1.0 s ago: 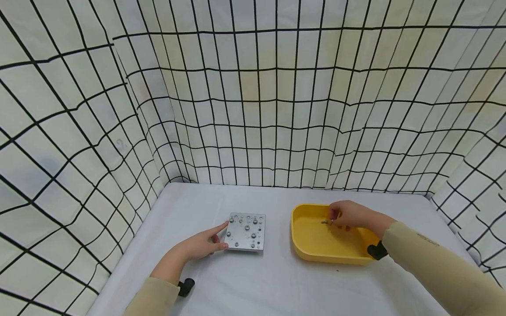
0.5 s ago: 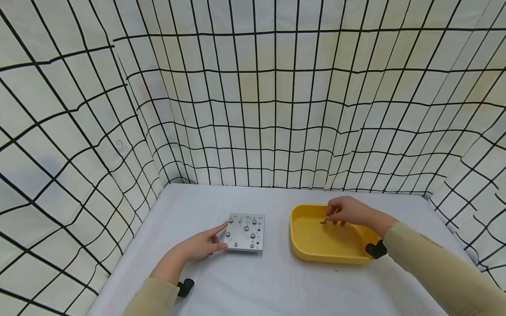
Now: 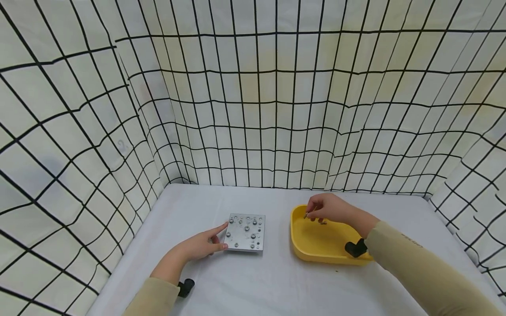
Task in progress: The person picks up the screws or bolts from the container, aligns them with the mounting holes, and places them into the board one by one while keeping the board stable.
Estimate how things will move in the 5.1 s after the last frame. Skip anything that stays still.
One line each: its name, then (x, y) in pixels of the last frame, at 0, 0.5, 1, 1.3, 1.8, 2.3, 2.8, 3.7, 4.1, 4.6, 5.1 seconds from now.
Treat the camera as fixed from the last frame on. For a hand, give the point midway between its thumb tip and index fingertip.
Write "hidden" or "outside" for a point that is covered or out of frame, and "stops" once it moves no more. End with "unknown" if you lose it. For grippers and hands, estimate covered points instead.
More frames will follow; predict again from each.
small metal screw: (305, 216) (269, 227) (259, 238) (259, 240) stops
right hand: (297, 215) (261, 225) (250, 236) (249, 238) (248, 242) (250, 236) (271, 216) (315, 220) (317, 224) stops

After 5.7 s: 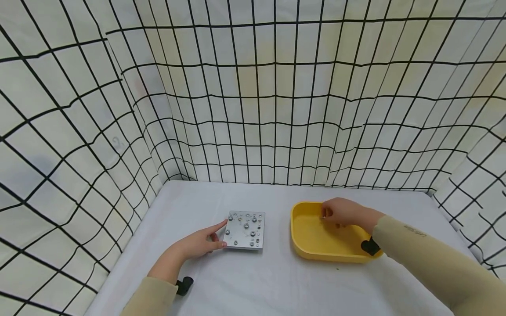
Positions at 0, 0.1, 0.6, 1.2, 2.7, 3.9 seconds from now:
small metal screw: (323, 217) (321, 216) (319, 213) (313, 208) (259, 222) (256, 226)
right hand: (313, 220) (312, 218) (310, 214) (302, 209) (254, 222) (250, 225)

